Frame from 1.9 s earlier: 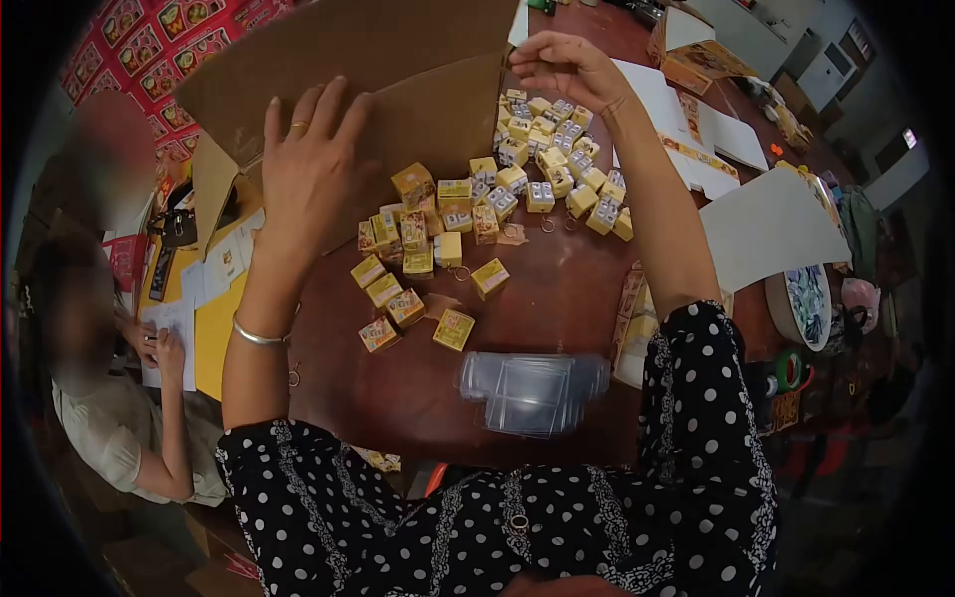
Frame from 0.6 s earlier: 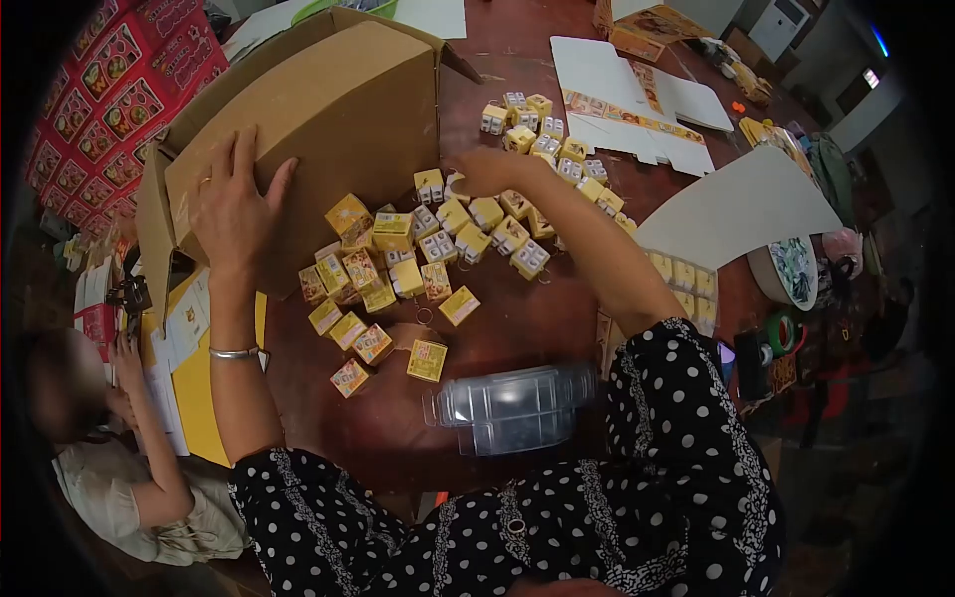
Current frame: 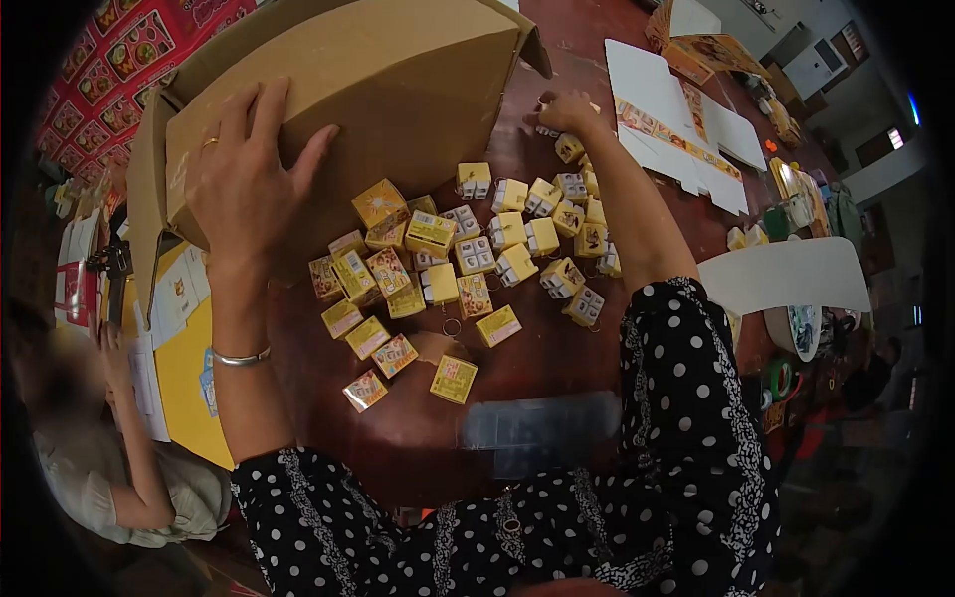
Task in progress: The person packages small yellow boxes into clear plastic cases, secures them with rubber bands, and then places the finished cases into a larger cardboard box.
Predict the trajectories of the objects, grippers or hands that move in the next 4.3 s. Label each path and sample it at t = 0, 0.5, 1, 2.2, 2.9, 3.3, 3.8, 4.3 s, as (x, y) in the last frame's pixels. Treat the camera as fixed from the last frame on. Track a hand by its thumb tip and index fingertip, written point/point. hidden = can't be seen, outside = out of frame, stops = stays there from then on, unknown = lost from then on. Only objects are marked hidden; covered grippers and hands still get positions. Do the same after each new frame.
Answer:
large cardboard box: (351, 107) (226, 176) (212, 204) (196, 200) (195, 193) (202, 194) (202, 187) (194, 194)
bunch of small yellow boxes: (567, 169) (531, 190) (540, 190) (532, 191) (525, 191) (527, 189) (524, 200) (519, 195)
left hand: (316, 128)/(281, 84) (303, 152)/(260, 131) (277, 159)/(250, 129) (278, 173)/(235, 132) (301, 175)/(239, 131) (303, 171)/(245, 127) (306, 175)/(248, 130) (295, 180)/(244, 128)
right hand: (523, 122)/(541, 104) (503, 161)/(516, 132) (524, 149)/(529, 124) (524, 151)/(529, 124) (522, 151)/(526, 125) (523, 152)/(528, 126) (515, 161)/(518, 133) (527, 180)/(513, 132)

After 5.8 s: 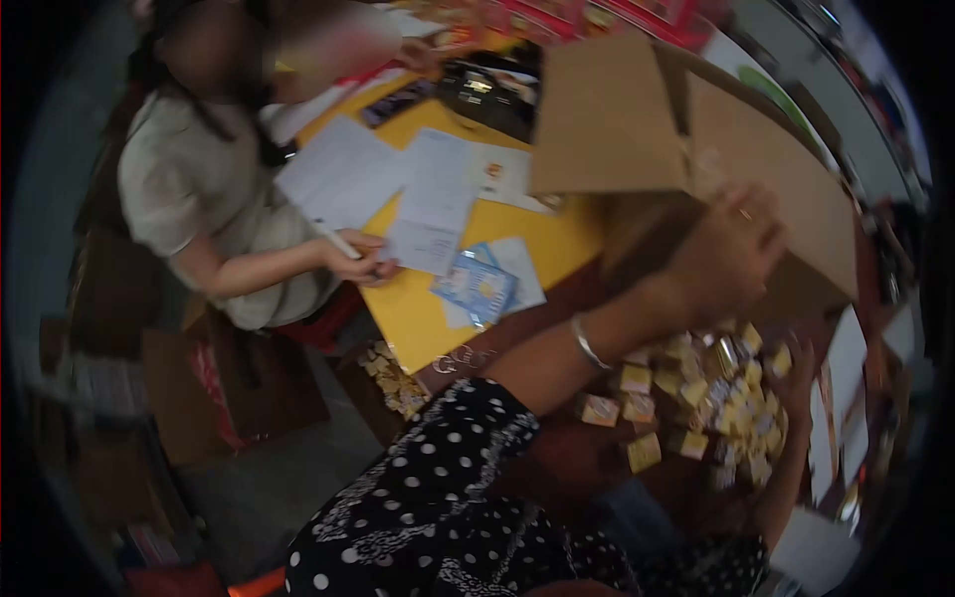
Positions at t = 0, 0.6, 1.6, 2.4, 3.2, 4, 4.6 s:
large cardboard box: (701, 187) (757, 248) (683, 181) (671, 185) stops
left hand: (758, 285)/(779, 234) (765, 285)/(803, 246) (761, 284)/(779, 233) (760, 279)/(773, 222) stops
right hand: (770, 371)/(786, 335) (740, 381)/(757, 338) (782, 380)/(800, 355) (784, 376)/(801, 353) (779, 375)/(790, 348) stops

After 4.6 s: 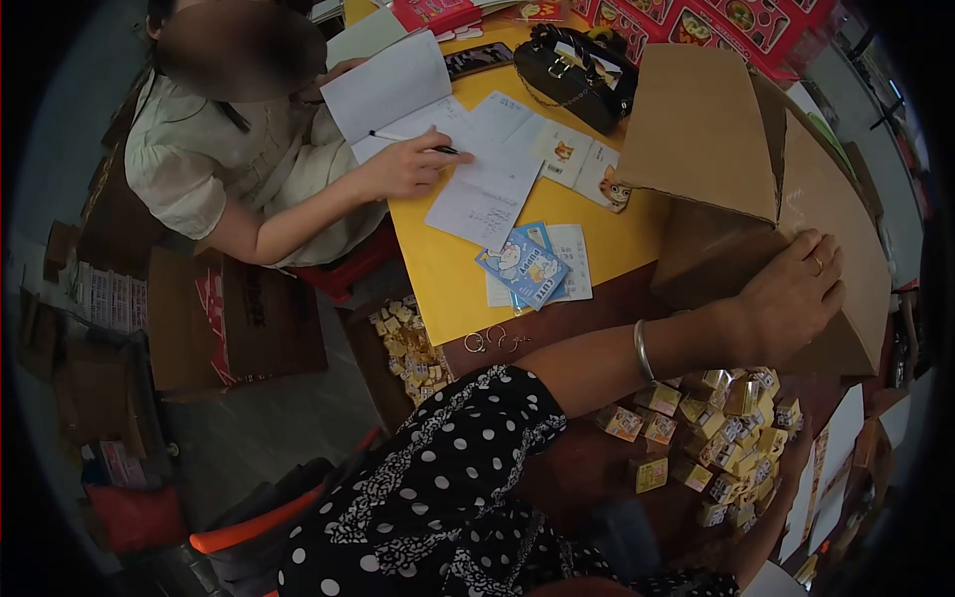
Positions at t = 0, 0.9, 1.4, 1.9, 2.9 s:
left hand: (814, 322)/(832, 279) (832, 343)/(860, 291) (834, 366)/(867, 303) (853, 366)/(886, 291) (811, 316)/(828, 257)

